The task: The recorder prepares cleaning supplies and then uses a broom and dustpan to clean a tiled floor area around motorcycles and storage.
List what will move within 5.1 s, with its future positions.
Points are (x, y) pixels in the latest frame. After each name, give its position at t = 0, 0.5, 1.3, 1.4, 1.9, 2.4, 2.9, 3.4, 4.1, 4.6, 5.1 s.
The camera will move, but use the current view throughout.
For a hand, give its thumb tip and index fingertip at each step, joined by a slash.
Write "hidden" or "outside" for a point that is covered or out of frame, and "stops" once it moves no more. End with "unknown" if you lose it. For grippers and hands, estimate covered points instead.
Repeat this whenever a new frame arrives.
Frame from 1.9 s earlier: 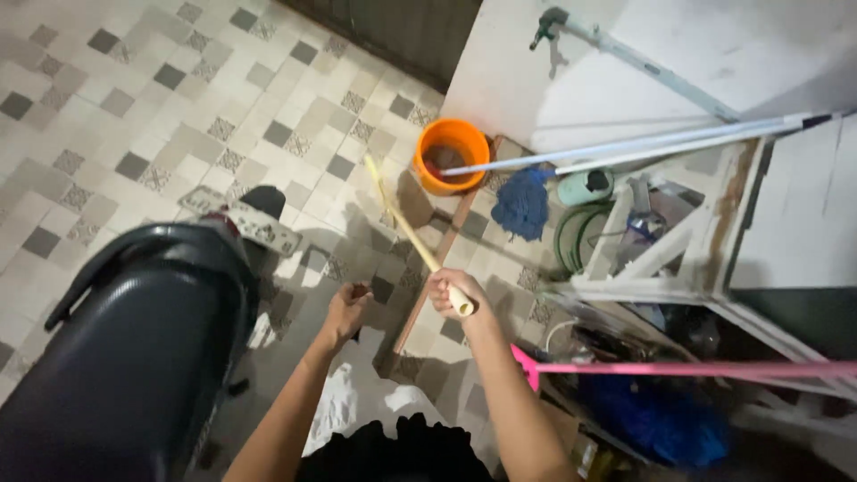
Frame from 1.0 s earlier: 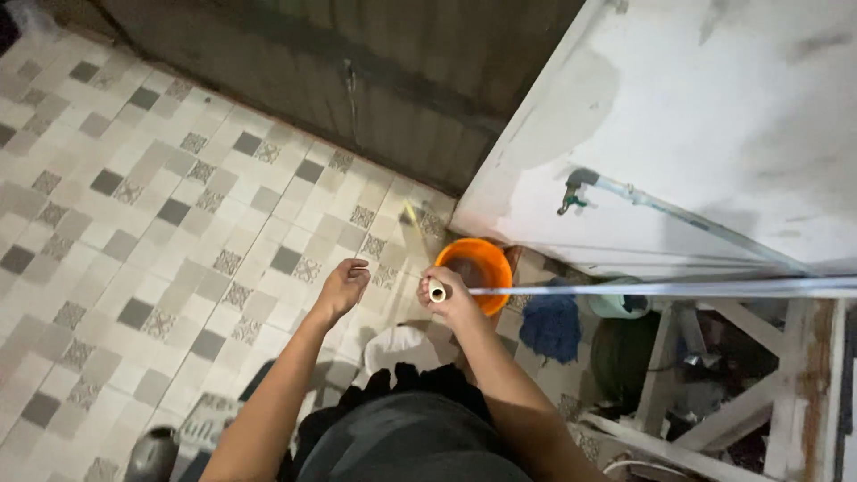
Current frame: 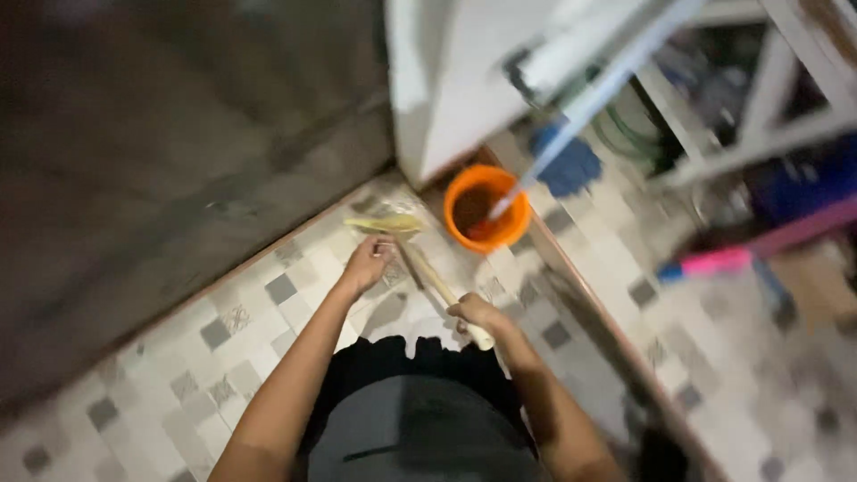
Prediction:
yellow broom with cream handle: (420, 264) (546, 373) (559, 416) (560, 416) (577, 438) (489, 403) (518, 398) (381, 448) (259, 378) outside outside
left hand: (393, 253)/(392, 240) (463, 327)/(465, 316) (466, 384)/(472, 376) (474, 378)/(478, 368) (507, 357)/(511, 351) (486, 333)/(491, 326) (432, 349)/(440, 340) (318, 397)/(329, 386) (246, 398)/(259, 386) (217, 411)/(235, 398) (245, 466)/(265, 453)
right hand: (450, 310)/(455, 316) (519, 413)/(522, 419) (522, 440)/(521, 441) (518, 430)/(519, 433) (533, 453)/(527, 453) (441, 439)/(440, 440) (466, 421)/(464, 415) outside (208, 460)/(225, 442) outside outside

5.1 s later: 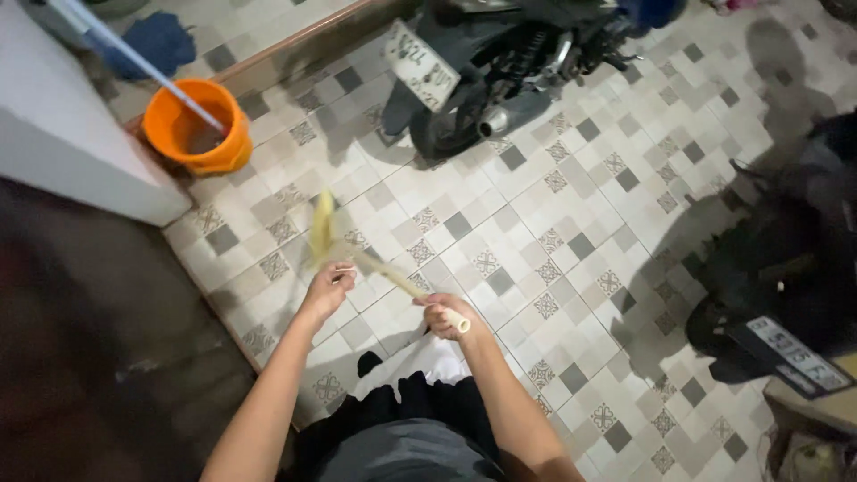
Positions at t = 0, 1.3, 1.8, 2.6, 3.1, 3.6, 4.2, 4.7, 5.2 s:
yellow broom with cream handle: (375, 265) (648, 167) (667, 116) (739, 37) outside outside outside outside outside
left hand: (354, 276)/(352, 267) (584, 142)/(581, 137) (625, 59)/(622, 58) (691, 11)/(689, 11) outside outside outside outside outside
right hand: (424, 299)/(414, 303) (649, 201)/(649, 204) (676, 146)/(670, 149) (750, 64)/(742, 69) (776, 7)/(767, 8) outside/(806, 4) outside outside outside

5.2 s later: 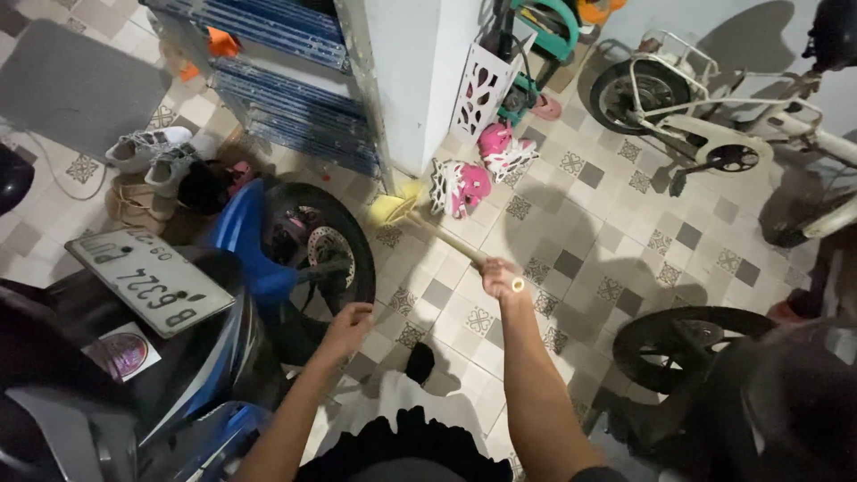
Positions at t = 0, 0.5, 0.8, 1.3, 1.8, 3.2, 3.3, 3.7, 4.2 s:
yellow broom with cream handle: (445, 237) (439, 232) (440, 235) (444, 261) (453, 230) (421, 282) (414, 264) (443, 334) (438, 303)
left hand: (373, 316)/(370, 309) (373, 326)/(372, 316) (364, 340)/(364, 327) (378, 333)/(379, 323) (372, 336)/(371, 327) (341, 358)/(343, 347) (341, 362)/(342, 350) (357, 358)/(358, 347) (417, 328)/(419, 318)
right hand: (488, 256)/(486, 258) (474, 245)/(476, 249) (496, 254)/(480, 259) (492, 294)/(474, 293) (466, 275)/(458, 274) (432, 345)/(429, 346) (425, 327)/(420, 325) (449, 397)/(445, 400) (460, 348)/(458, 350)

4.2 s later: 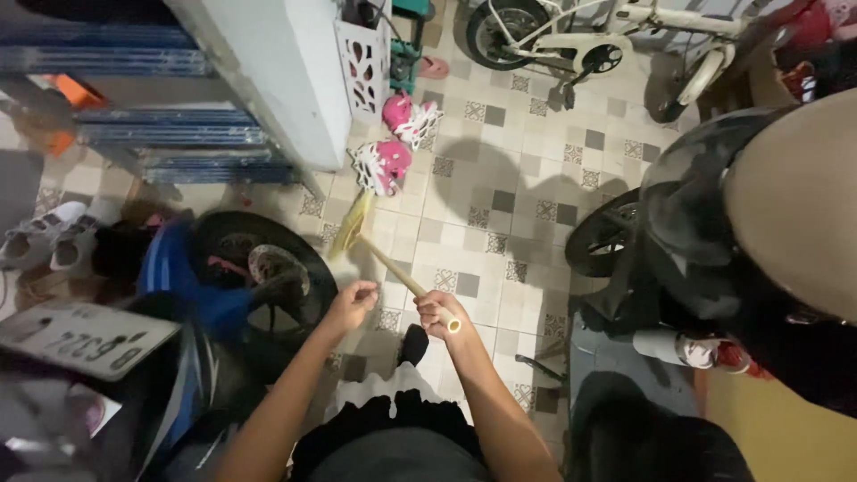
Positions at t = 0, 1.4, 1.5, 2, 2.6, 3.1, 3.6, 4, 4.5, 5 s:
yellow broom with cream handle: (388, 265) (505, 49) (500, 31) (544, 126) (551, 69) (629, 29) (682, 24) outside (686, 62) (742, 80)
left hand: (376, 294)/(376, 286) (425, 80)/(425, 80) (426, 70)/(427, 71) (460, 65)/(461, 68) (505, 48)/(507, 50) (550, 3)/(552, 6) outside outside outside outside
right hand: (423, 298)/(422, 300) (504, 80)/(502, 85) (502, 64)/(499, 66) (538, 156)/(530, 153) (543, 99)/(538, 97) (607, 48)/(606, 50) (667, 40)/(666, 43) outside (676, 76)/(670, 68) (721, 83)/(716, 79)

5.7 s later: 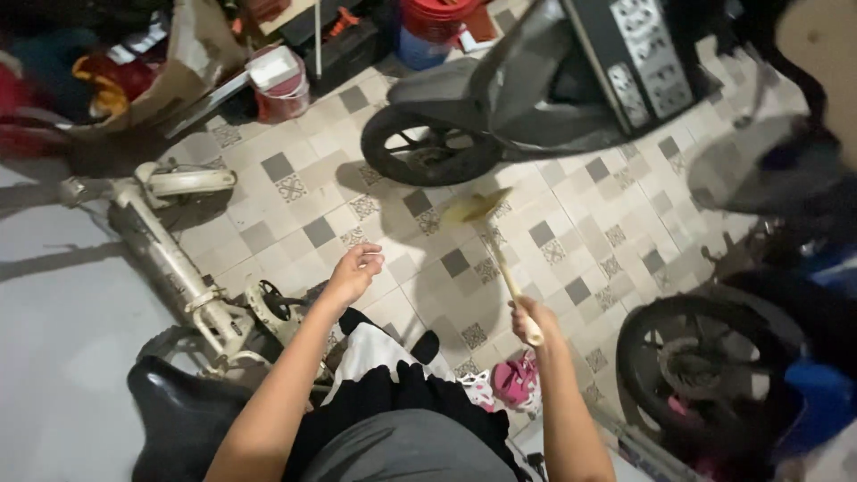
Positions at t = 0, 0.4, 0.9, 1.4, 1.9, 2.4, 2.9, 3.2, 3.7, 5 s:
yellow broom with cream handle: (501, 261) (447, 279) (584, 295) (558, 360) (626, 313) (578, 278) (709, 237) (723, 269) (745, 263) (837, 117)
left hand: (381, 260)/(380, 250) (437, 284)/(435, 272) (476, 302)/(473, 291) (568, 318)/(565, 306) (598, 295)/(595, 287) (644, 274)/(635, 268) (664, 257)/(652, 251) (724, 254)/(712, 247) (762, 251)/(749, 244) (820, 115)/(804, 114)
right hand: (517, 296)/(508, 303) (479, 318)/(468, 320) (573, 339)/(574, 343) (593, 405)/(581, 401) (597, 355)/(599, 354) (588, 305)/(582, 307) (687, 275)/(686, 278) (732, 324)/(726, 325) (748, 300)/(747, 305) (837, 168)/(831, 169)

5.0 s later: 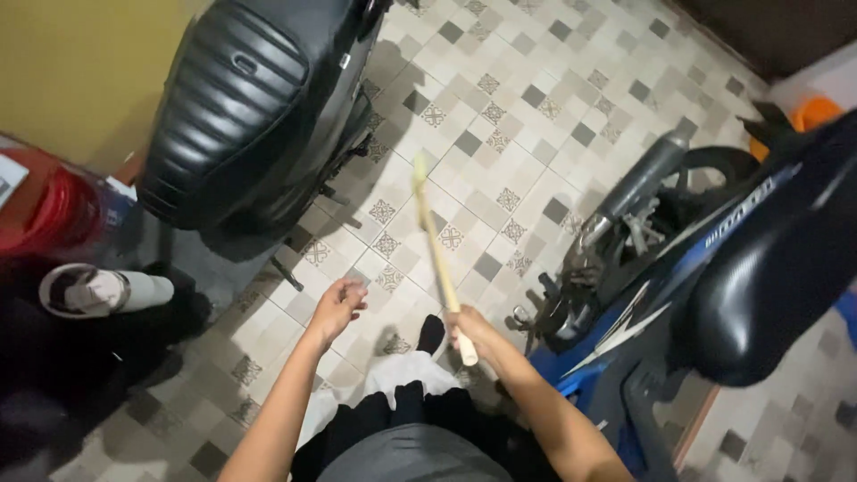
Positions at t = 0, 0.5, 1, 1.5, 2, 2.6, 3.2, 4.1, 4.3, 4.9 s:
yellow broom with cream handle: (437, 250) (379, 240) (425, 197) (420, 193) (443, 206) (487, 152) (531, 208) (511, 39) (487, 53) outside
left hand: (363, 292)/(362, 284) (391, 262)/(388, 258) (389, 253)/(384, 249) (383, 267)/(378, 261) (413, 231)/(411, 224) (421, 181)/(420, 176) (449, 110)/(453, 109) (495, 26)/(492, 28) (515, 11)/(510, 12) outside
right hand: (447, 320)/(448, 317) (420, 250)/(417, 256) (458, 236)/(447, 241) (454, 210)/(464, 212) (475, 250)/(477, 254) (503, 205)/(503, 207) (491, 226)/(490, 227) (529, 77)/(534, 78) (522, 70)/(519, 75) (554, 19)/(552, 23)

